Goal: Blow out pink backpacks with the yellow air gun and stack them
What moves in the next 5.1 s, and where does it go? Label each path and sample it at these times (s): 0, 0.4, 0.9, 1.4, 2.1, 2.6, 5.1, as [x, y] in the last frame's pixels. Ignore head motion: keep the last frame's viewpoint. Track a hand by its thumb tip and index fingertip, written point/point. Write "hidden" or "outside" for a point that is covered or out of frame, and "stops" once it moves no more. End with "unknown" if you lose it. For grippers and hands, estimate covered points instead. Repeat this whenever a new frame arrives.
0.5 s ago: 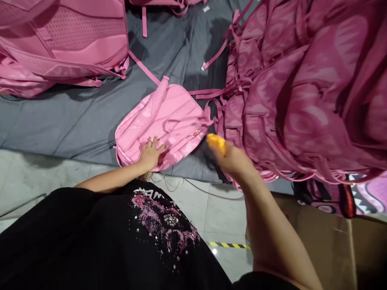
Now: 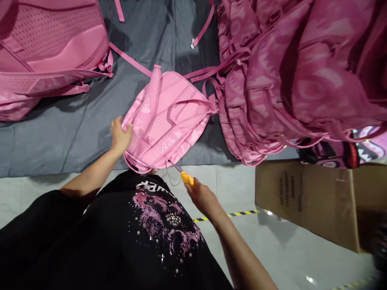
yellow air gun: [187, 179] [166, 176] [156, 169] [170, 173] [168, 175] hidden [187, 194]
left hand: [138, 129]/[132, 120] [129, 125]/[127, 123] [132, 126]/[133, 127] [134, 124]/[143, 129] [123, 117]/[139, 124] [122, 118]/[142, 127] [166, 113]/[171, 111]
right hand: [186, 184]/[190, 185] [167, 186]/[170, 182] [156, 175]/[158, 171] [169, 178]/[171, 177] [166, 178]/[171, 175] unknown

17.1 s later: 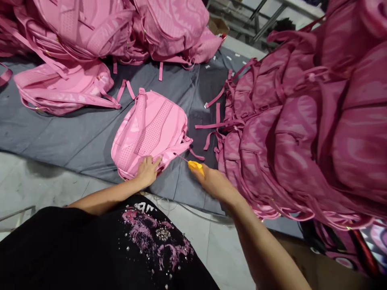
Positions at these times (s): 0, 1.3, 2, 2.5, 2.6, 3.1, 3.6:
yellow air gun: [195, 168] [158, 181] [158, 206] [142, 191] [142, 191] [152, 184] [155, 190]
pink backpack: [151, 133] [153, 131] [155, 128] [148, 129] [148, 128] [163, 131] [165, 139]
left hand: [158, 169]/[161, 158] [121, 136]/[132, 143] [125, 136]/[137, 143] [137, 157]/[136, 142] [139, 161]/[140, 144] [163, 158]/[171, 143] [149, 180]/[153, 176]
right hand: [198, 164]/[204, 165] [155, 183]/[160, 181] [153, 206]/[158, 202] [142, 197]/[145, 197] [142, 196]/[145, 195] [145, 189]/[151, 186] [149, 195]/[157, 189]

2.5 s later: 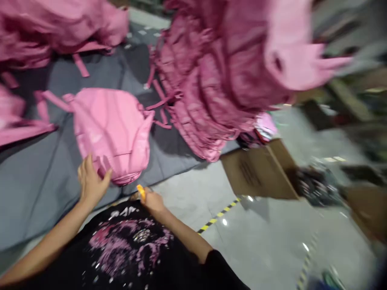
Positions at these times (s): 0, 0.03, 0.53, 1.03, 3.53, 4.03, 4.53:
yellow air gun: [141, 192] [141, 191] [145, 180] [151, 183] hidden hidden [157, 165]
pink backpack: [112, 135] [111, 134] [127, 129] [134, 136] [134, 157] [134, 153] [145, 148]
left hand: [118, 167]/[107, 154] [122, 169]/[113, 153] [142, 153]/[141, 136] [142, 179]/[142, 173] [134, 152]/[133, 158] [144, 148]/[138, 155] [158, 152]/[146, 156]
right hand: [144, 196]/[146, 194] [144, 195]/[145, 193] [143, 188]/[146, 182] [150, 190]/[152, 181] [158, 149]/[159, 147] unknown

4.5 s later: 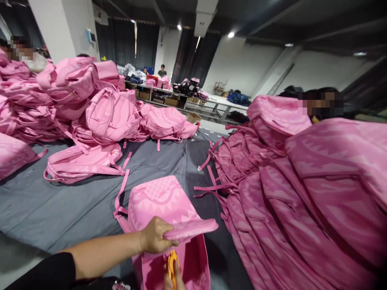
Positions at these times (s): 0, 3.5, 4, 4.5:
yellow air gun: [172, 266] [203, 234] [197, 240] [192, 246]
pink backpack: [166, 230] [161, 204] stops
left hand: [178, 244]/[163, 240] [156, 270]/[159, 277] [167, 230]/[172, 214] [163, 203]/[158, 203]
right hand: [178, 255]/[171, 275] [185, 232]/[194, 224] unknown

